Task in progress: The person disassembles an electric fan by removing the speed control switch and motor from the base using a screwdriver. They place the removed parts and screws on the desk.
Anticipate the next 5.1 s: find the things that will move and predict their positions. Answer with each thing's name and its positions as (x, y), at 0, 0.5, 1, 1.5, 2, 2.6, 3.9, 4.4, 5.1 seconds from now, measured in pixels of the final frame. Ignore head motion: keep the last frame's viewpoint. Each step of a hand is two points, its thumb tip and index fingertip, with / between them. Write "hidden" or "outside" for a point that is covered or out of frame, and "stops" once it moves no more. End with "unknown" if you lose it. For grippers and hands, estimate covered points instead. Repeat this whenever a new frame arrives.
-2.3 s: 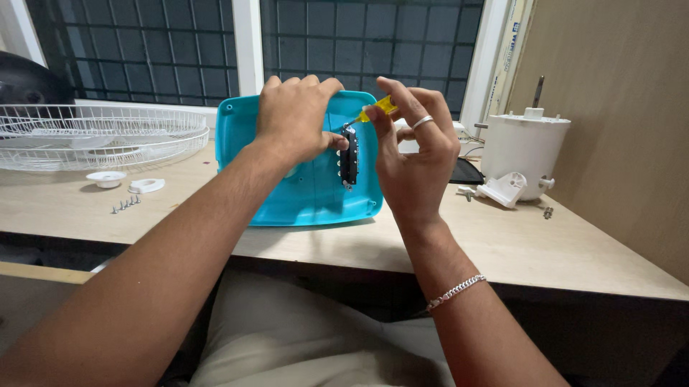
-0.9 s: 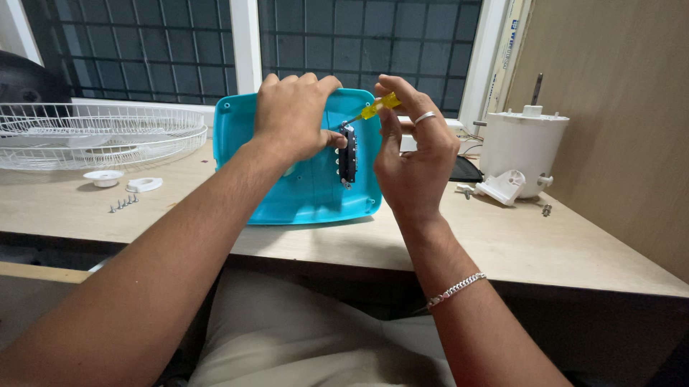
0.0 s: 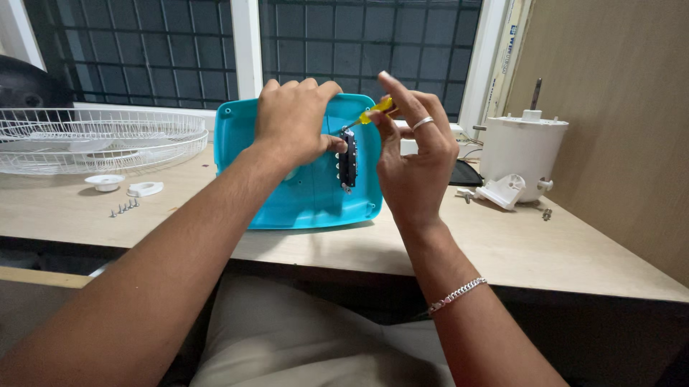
yellow-handled screwdriver: (372, 112) (372, 114) (374, 111) (372, 113) (373, 114) (374, 114) (425, 110) (386, 148) (393, 145)
left hand: (346, 156)/(332, 101) (346, 156)/(332, 99) (345, 156)/(333, 100) (345, 156)/(332, 99) (345, 155)/(330, 100) (346, 155)/(331, 101) (347, 156)/(332, 103) (354, 158)/(355, 100) (367, 112)/(359, 110)
right hand: (376, 113)/(382, 76) (369, 115)/(377, 82) (385, 112)/(384, 76) (381, 116)/(382, 83) (383, 113)/(380, 88) (383, 113)/(383, 79) (416, 116)/(416, 90) (371, 146)/(386, 135) (377, 144)/(394, 130)

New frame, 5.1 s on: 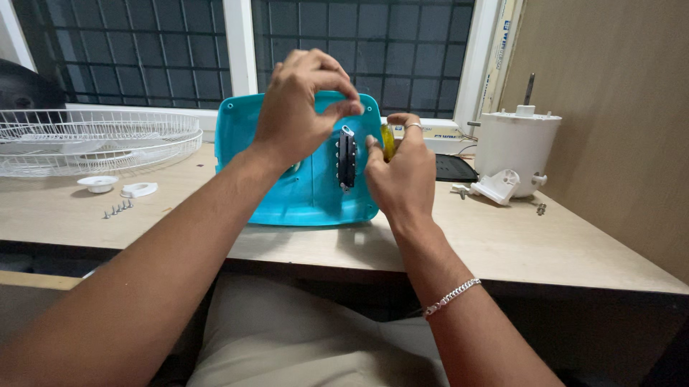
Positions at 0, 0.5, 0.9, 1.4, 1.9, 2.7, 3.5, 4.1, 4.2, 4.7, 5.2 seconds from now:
yellow-handled screwdriver: (388, 142) (363, 144) (294, 173) (222, 201) (224, 209) stops
small silver screw: (346, 128) (340, 130) (248, 139) (91, 196) (109, 203) (127, 194) (119, 197) (107, 201) stops
small silver screw: (130, 204) (130, 204) (130, 204) (130, 204) (130, 204) (130, 204) (118, 200) (102, 203) stops
left hand: (361, 109)/(353, 107) (334, 130)/(337, 124) (242, 148)/(246, 145) (87, 203)/(79, 198) (103, 212)/(104, 206) (128, 197)/(116, 194) (120, 204)/(107, 195) (97, 169)/(78, 177) (84, 178)/(84, 178) (107, 214)/(113, 201) (119, 211)/(119, 209)
right hand: (372, 141)/(388, 127) (341, 141)/(347, 141) (271, 183)/(279, 164) (229, 218)/(221, 196) (230, 228)/(225, 205) (237, 231)/(229, 209) stops

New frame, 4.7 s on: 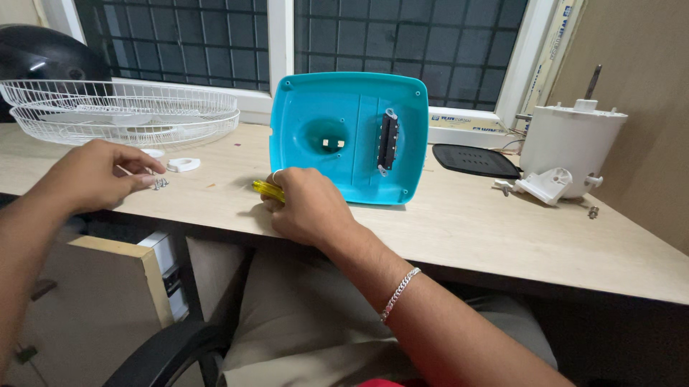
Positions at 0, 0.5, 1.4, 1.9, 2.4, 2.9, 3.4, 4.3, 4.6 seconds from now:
left hand: (154, 184)/(158, 172) (165, 182)/(164, 180) (168, 175)/(171, 179) (168, 175)/(170, 175) (125, 172)/(118, 167) (129, 178)/(119, 171) (157, 191)/(139, 185) (169, 165)/(162, 163) (185, 181)/(183, 174)

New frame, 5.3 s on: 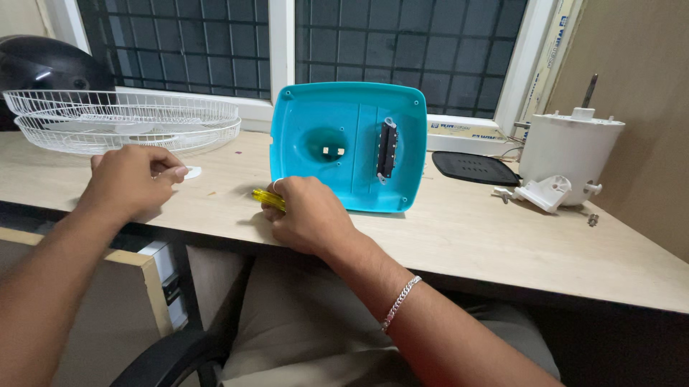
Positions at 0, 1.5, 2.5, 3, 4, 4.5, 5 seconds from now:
yellow-handled screwdriver: (269, 198) (270, 199) (524, 209) (545, 219) (592, 240) stops
black speed switch with white buttons: (386, 151) (386, 151) (382, 142) (390, 139) (394, 150) (398, 132) (415, 126)
left hand: (183, 177)/(179, 177) (171, 195)/(172, 189) (402, 134)/(388, 136) (394, 142)/(381, 128) (388, 148)/(386, 145) (392, 133)/(390, 126) (427, 142)/(410, 137)
right hand: (270, 216)/(271, 196) (274, 220)/(272, 195) (527, 222)/(528, 206) (456, 147)/(460, 145) (398, 154)/(403, 151) (410, 114)/(406, 122) (432, 110)/(420, 115)

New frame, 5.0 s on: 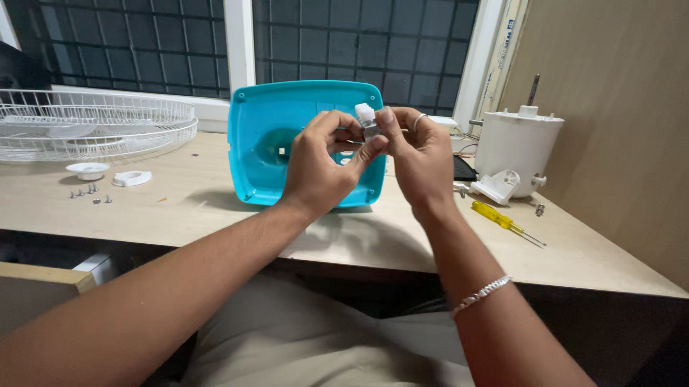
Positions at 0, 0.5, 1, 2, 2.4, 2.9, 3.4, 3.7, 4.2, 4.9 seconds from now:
black speed switch with white buttons: (367, 126) (404, 145) (465, 175) (460, 191) (480, 185) (563, 217) (558, 221) (558, 221) (558, 221) hidden
small white plastic knob piece: (460, 188) (460, 188) (460, 188) hidden hidden hidden (461, 202) (455, 198) (453, 199) (377, 112)
metal bolt: (539, 210) (539, 210) (539, 210) (539, 210) (539, 210) (539, 210) (539, 210) (540, 199) (541, 182) (441, 99)
left hand: (380, 141)/(364, 136) (398, 167)/(393, 157) (453, 190)/(444, 181) (457, 204)/(443, 199) (469, 203)/(466, 197) (479, 217)/(472, 188) (475, 217)/(461, 197) (459, 208)/(449, 194) (445, 199)/(444, 191) (359, 119)/(379, 91)
right hand: (383, 110)/(373, 115) (470, 198)/(471, 196) (492, 190)/(492, 176) (473, 196)/(460, 185) (479, 181)/(480, 161) (571, 215)/(565, 204) (559, 190)/(564, 192) (527, 206)/(546, 206) (518, 207)/(532, 207) (450, 117)/(457, 99)

